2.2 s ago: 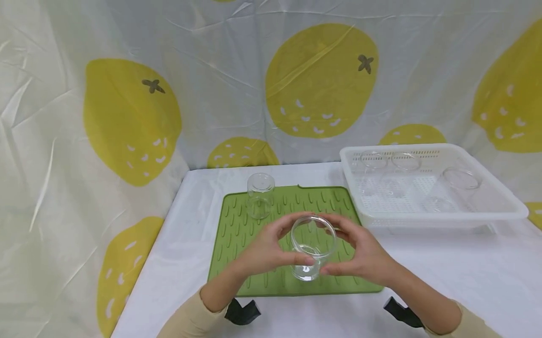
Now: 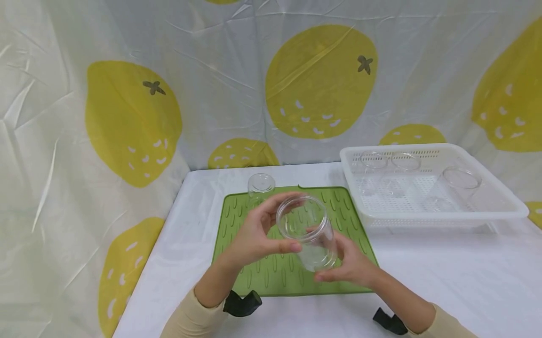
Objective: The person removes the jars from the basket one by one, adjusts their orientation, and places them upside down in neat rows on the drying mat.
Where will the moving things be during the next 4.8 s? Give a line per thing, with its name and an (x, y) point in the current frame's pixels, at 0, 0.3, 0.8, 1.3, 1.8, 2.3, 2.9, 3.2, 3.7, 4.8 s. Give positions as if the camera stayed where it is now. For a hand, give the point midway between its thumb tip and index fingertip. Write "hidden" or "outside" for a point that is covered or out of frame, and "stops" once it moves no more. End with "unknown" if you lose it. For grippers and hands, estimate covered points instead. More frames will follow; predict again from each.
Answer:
clear plastic jar: (307, 233) (309, 231) (316, 224) (324, 224) (328, 224) (329, 227) (330, 230) (328, 229) (326, 226) (318, 213)
left hand: (308, 219) (301, 217) (297, 217) (302, 228) (311, 238) (320, 246) (326, 250) (326, 250) (319, 248) (251, 260)
right hand: (318, 253) (324, 249) (342, 236) (354, 226) (359, 216) (353, 213) (344, 213) (341, 214) (337, 212) (332, 199)

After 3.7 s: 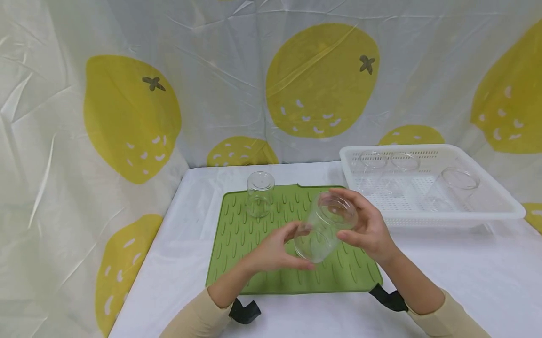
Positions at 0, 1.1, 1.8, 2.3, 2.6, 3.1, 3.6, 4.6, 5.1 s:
clear plastic jar: (326, 225) (319, 212) (304, 190) (296, 187) (294, 189) (291, 193) stops
left hand: (319, 247) (250, 258) stops
right hand: (338, 211) (333, 198) (318, 175) (308, 173) (303, 175) (298, 181) (297, 180) (311, 177) (327, 183)

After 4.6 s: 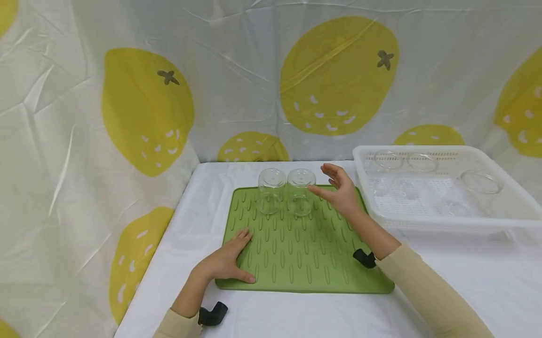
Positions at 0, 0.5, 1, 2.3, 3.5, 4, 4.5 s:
right hand: (323, 176) (340, 182) (365, 188) (460, 188) (510, 176) (506, 175) (498, 182)

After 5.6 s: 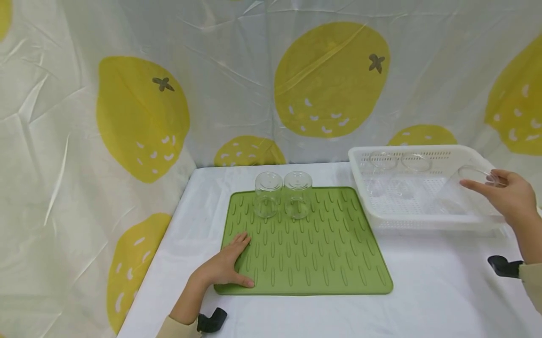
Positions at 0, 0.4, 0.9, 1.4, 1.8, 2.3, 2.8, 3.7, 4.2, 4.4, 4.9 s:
clear plastic jar: (465, 192) (465, 185) (456, 179) (439, 176) (425, 178) (411, 182) (397, 189) (369, 209) (351, 225) (348, 229) (347, 235)
right hand: (494, 176) (497, 170) (482, 163) (460, 159) (443, 163) (431, 169) (416, 175) (383, 192) (365, 208) (361, 213) (356, 220)

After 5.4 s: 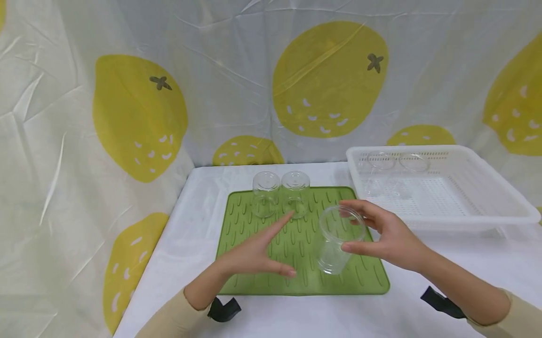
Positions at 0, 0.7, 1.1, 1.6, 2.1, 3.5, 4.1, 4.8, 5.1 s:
clear plastic jar: (340, 238) (332, 245) (331, 245) (331, 244) (327, 237) (323, 222) (328, 225) (336, 227) (336, 227)
left hand: (302, 245) (341, 231) (340, 232) (341, 232) (335, 224) (328, 210) (317, 217) (315, 229) (318, 234)
right hand: (347, 224) (341, 229) (339, 230) (339, 230) (342, 228) (329, 241) (349, 240) (365, 231) (367, 225)

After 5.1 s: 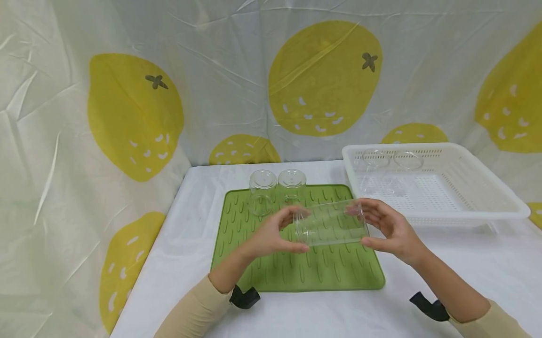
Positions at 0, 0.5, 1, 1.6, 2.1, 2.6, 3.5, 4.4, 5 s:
clear plastic jar: (332, 223) (334, 224) (336, 225) (336, 225) (333, 223) (333, 212) (329, 192) (323, 192) (322, 191)
left hand: (315, 231) (321, 239) (328, 243) (330, 243) (326, 241) (293, 237) (253, 259) unknown
right hand: (363, 222) (360, 217) (355, 212) (349, 210) (346, 208) (347, 196) (341, 176) (330, 177) (329, 176)

